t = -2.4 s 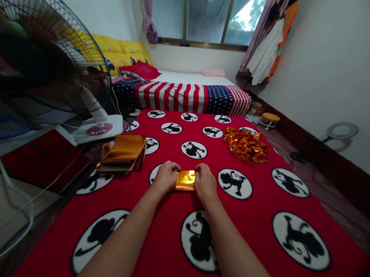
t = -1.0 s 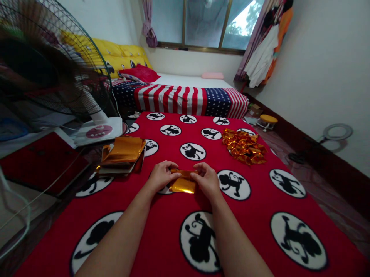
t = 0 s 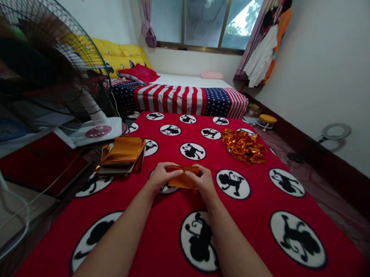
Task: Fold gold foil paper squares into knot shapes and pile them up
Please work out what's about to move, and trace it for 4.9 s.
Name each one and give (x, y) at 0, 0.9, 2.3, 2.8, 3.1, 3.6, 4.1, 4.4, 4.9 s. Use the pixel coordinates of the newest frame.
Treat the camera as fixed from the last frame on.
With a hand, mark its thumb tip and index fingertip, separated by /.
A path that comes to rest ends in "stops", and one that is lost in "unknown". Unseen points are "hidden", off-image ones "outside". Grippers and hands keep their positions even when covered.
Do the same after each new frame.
gold foil paper square with white back: (183, 177) (182, 177) (183, 168) (183, 170) (183, 168) (184, 169) (185, 167) (186, 168) (187, 165)
left hand: (184, 172)/(182, 169) (184, 172)/(181, 172) (174, 157)/(176, 156) (178, 165)/(174, 153) (178, 165)/(174, 151) (180, 167)/(176, 152) (178, 164)/(176, 162) (180, 168)/(179, 165) (177, 160)/(180, 155)
right hand: (186, 172)/(189, 173) (188, 171)/(189, 173) (194, 167)/(193, 162) (192, 168)/(198, 155) (198, 163)/(199, 156) (194, 166)/(194, 161) (191, 168)/(195, 162) (191, 170)/(191, 165) (201, 172)/(194, 163)

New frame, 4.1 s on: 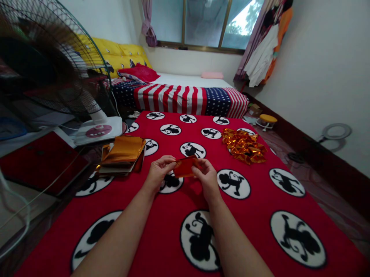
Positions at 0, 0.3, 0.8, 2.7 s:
gold foil paper square with white back: (186, 167) (186, 168) (187, 165) (183, 177)
left hand: (178, 164)/(176, 162) (181, 167)/(180, 165) (177, 160)/(180, 155) unknown
right hand: (192, 167)/(195, 162) (191, 169)/(191, 165) (202, 172)/(194, 163) (192, 167)/(194, 164)

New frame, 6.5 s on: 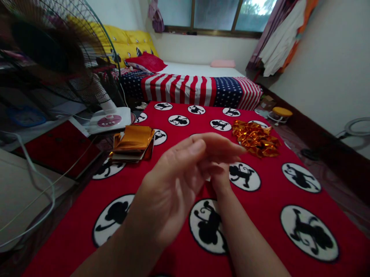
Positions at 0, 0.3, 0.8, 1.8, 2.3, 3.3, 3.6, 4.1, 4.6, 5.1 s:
gold foil paper square with white back: (194, 165) (197, 161) (197, 161) (196, 162) (199, 163) (195, 159) (196, 157) (195, 153) stops
left hand: (196, 142)/(207, 142) (185, 140)/(184, 141) (189, 149)/(185, 148) (191, 156)/(185, 147) (191, 159)/(194, 157) (184, 162)/(191, 153) (190, 164)/(192, 151) (192, 161)/(192, 156) (195, 163)/(192, 157) (194, 156)/(193, 158)

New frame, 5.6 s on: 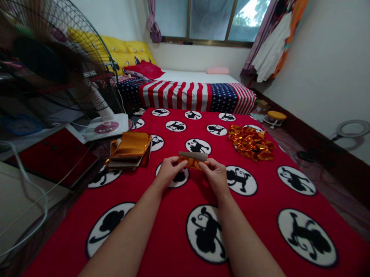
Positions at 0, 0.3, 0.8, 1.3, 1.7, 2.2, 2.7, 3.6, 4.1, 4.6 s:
left hand: (190, 162)/(189, 162) (190, 163)/(189, 161) (189, 166)/(188, 161) (189, 164)/(186, 160) (188, 162)/(183, 157) (187, 162)/(183, 157) (188, 162)/(184, 157) (188, 162)/(184, 157) (188, 162)/(183, 155) (188, 163)/(183, 153)
right hand: (200, 162)/(201, 167) (199, 163)/(201, 167) (198, 163)/(200, 166) (197, 163)/(200, 166) (199, 163)/(201, 166) (199, 163)/(201, 166) (200, 163)/(202, 167) (200, 163)/(202, 167) (201, 163)/(207, 160) (201, 164)/(208, 160)

